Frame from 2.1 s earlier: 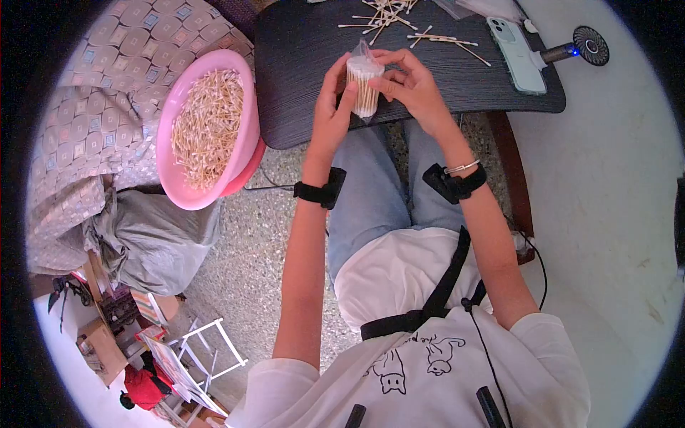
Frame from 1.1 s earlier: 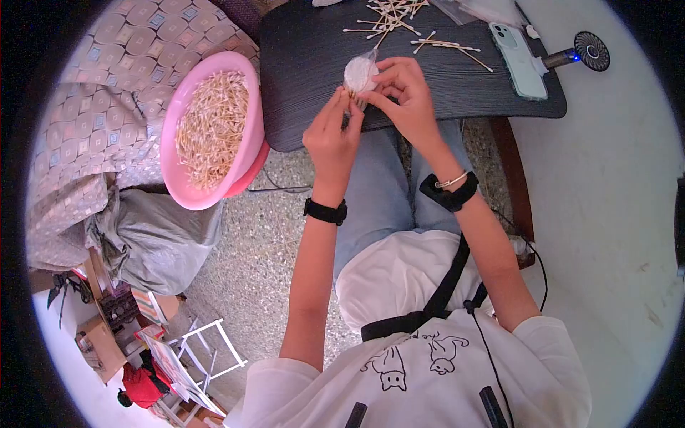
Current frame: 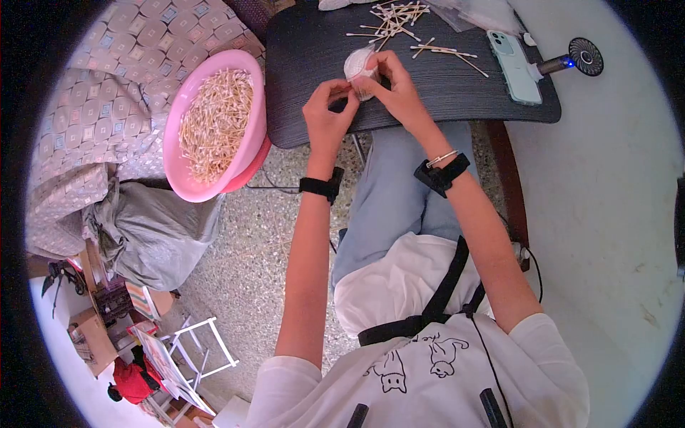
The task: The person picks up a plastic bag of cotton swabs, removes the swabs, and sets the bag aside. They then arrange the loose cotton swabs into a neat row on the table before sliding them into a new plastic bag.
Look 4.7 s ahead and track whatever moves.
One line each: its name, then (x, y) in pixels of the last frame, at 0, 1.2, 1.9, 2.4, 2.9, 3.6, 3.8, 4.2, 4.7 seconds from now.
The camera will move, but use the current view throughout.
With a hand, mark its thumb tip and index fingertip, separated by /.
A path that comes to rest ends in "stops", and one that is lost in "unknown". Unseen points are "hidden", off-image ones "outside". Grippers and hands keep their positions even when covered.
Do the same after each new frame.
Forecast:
left hand: (355, 91)/(346, 82) (349, 87)/(345, 82) (356, 90)/(348, 81) (357, 90)/(348, 82) (358, 91)/(348, 81) (358, 89)/(347, 79) (359, 90)/(351, 81) (357, 72)/(349, 56) (352, 61)/(346, 50)
right hand: (357, 80)/(370, 69) (355, 81)/(366, 68) (356, 79)/(365, 66) (355, 79)/(366, 66) (357, 79)/(366, 65) (357, 78)/(367, 66) (365, 71)/(370, 60) (389, 52)/(374, 47) (375, 66)/(379, 53)

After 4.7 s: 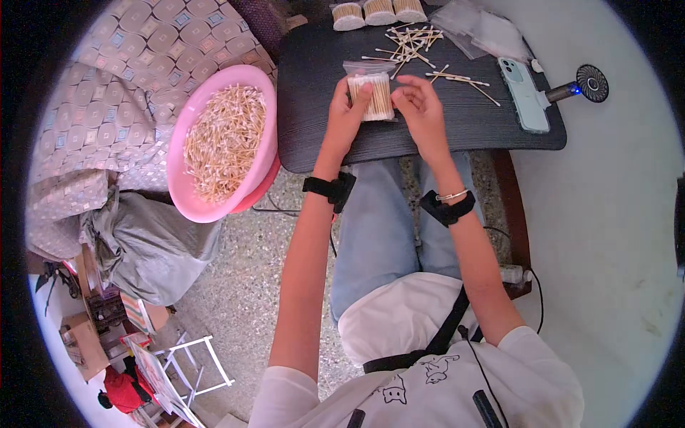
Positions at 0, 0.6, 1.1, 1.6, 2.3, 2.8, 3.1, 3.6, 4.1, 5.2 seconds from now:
clear zip bag of cotton swabs: (370, 94) (372, 96) (376, 100) (380, 99) (378, 102) (380, 104) (379, 105) (389, 95) (370, 99) (379, 109)
left hand: (371, 86)/(364, 75) (376, 94)/(367, 77) (364, 91)/(375, 80) (364, 89)/(381, 80) (363, 91)/(379, 87) (367, 87)/(377, 88) (378, 88)/(383, 89) (378, 92)/(379, 78) (364, 88)/(363, 81) (360, 92)/(360, 88)
right hand: (394, 93)/(397, 80) (381, 107)/(386, 96) (387, 87)/(387, 89) (394, 82)/(395, 86) (389, 84)/(391, 90) (384, 85)/(387, 89) (383, 87)/(387, 91) (412, 69)/(400, 74) (376, 89)/(378, 82) (383, 85)/(375, 89)

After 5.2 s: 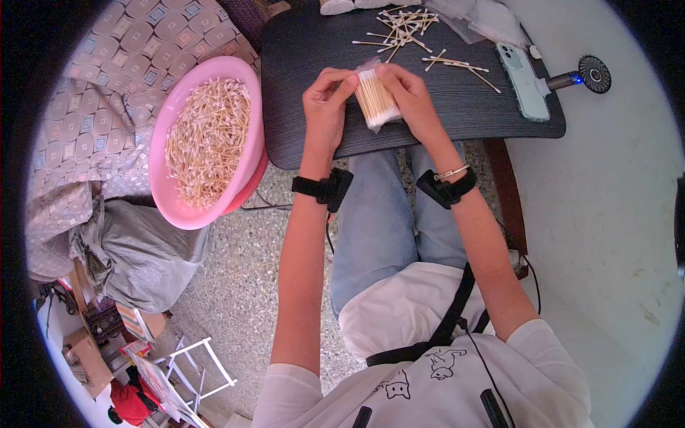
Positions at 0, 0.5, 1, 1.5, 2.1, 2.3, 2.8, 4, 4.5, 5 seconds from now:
clear zip bag of cotton swabs: (376, 97) (362, 88) (365, 95) (362, 93) (363, 94) (363, 96) (366, 85) (360, 82) (369, 86) (367, 86)
left hand: (354, 80)/(355, 76) (339, 68)/(357, 71) (344, 68)/(361, 66) (336, 68)/(356, 66) (339, 68)/(360, 69) (337, 69)/(356, 69) (349, 75)/(355, 60) (318, 71)/(345, 60) (352, 73)/(355, 63) (354, 75)/(354, 64)
right hand: (380, 71)/(370, 75) (366, 84)/(379, 53) (372, 85)/(373, 71) (370, 84)/(371, 65) (374, 81)/(368, 63) (365, 91)/(362, 71) (371, 81)/(372, 55) (365, 87)/(362, 58) (377, 77)/(377, 57) (379, 73)/(382, 57)

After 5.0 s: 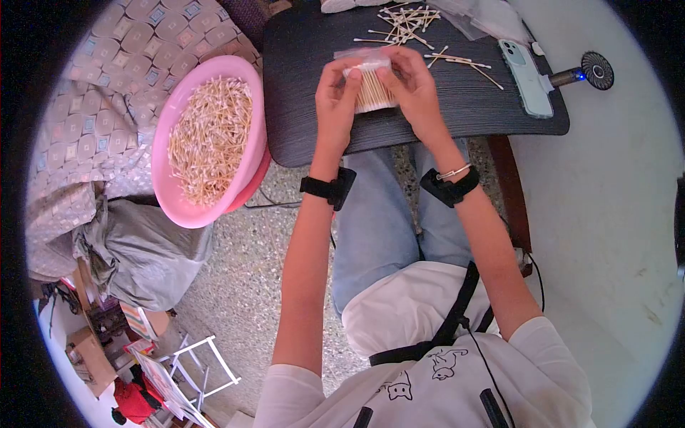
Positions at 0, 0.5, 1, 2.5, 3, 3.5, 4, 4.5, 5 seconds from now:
clear zip bag of cotton swabs: (369, 82) (372, 89) (374, 105) stops
left hand: (355, 71)/(356, 61) (356, 72)/(364, 63) (345, 69)/(355, 76) (348, 71)/(348, 69) (349, 72)/(352, 70) (352, 72)/(355, 69) stops
right hand: (381, 69)/(384, 53) (382, 73)/(378, 63) (387, 70)/(383, 70) (394, 64)/(388, 64) (385, 70)/(382, 67) stops

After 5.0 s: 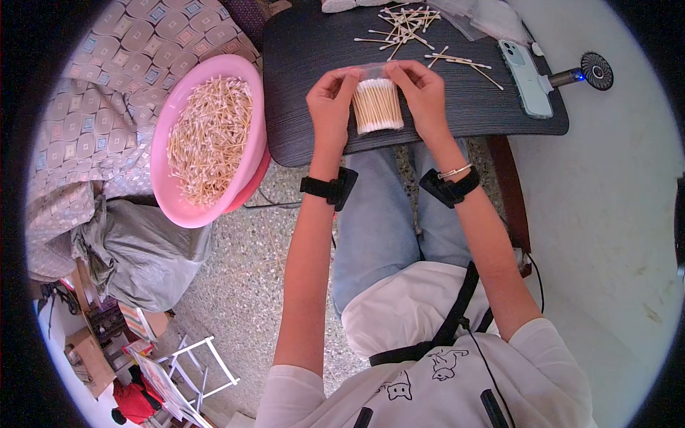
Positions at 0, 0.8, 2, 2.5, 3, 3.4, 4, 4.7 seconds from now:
clear zip bag of cotton swabs: (377, 102) (379, 93) (360, 90) (363, 89) (365, 90) (370, 93) stops
left hand: (355, 73)/(358, 69) (365, 75)/(363, 66) (334, 70)/(343, 66) (332, 70)/(334, 66) (336, 71)/(335, 69) (349, 73)/(345, 68) (362, 76)/(360, 72) (370, 81)/(365, 76)
right hand: (389, 68)/(384, 67) (391, 68)/(388, 64) (385, 71)/(382, 65) (391, 70)/(391, 65) (390, 70)/(390, 63) (381, 76)/(382, 67) (378, 80)/(379, 69) (378, 80)/(378, 72)

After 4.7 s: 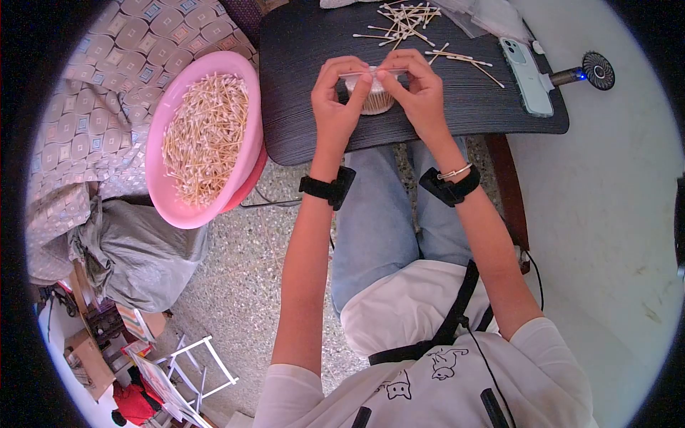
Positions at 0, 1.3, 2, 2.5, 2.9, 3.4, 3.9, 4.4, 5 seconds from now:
left hand: (370, 77)/(365, 72) (356, 69)/(353, 65) (358, 69)/(361, 63) (347, 67)/(347, 62) (348, 69)/(348, 64) (358, 71)/(356, 65) (359, 70)/(357, 65) (364, 74)/(362, 64) (365, 75)/(365, 70)
right hand: (379, 77)/(379, 68) (387, 68)/(389, 63) (385, 71)/(387, 63) (394, 65)/(396, 59) (392, 64)/(392, 60) (383, 74)/(383, 64) stops

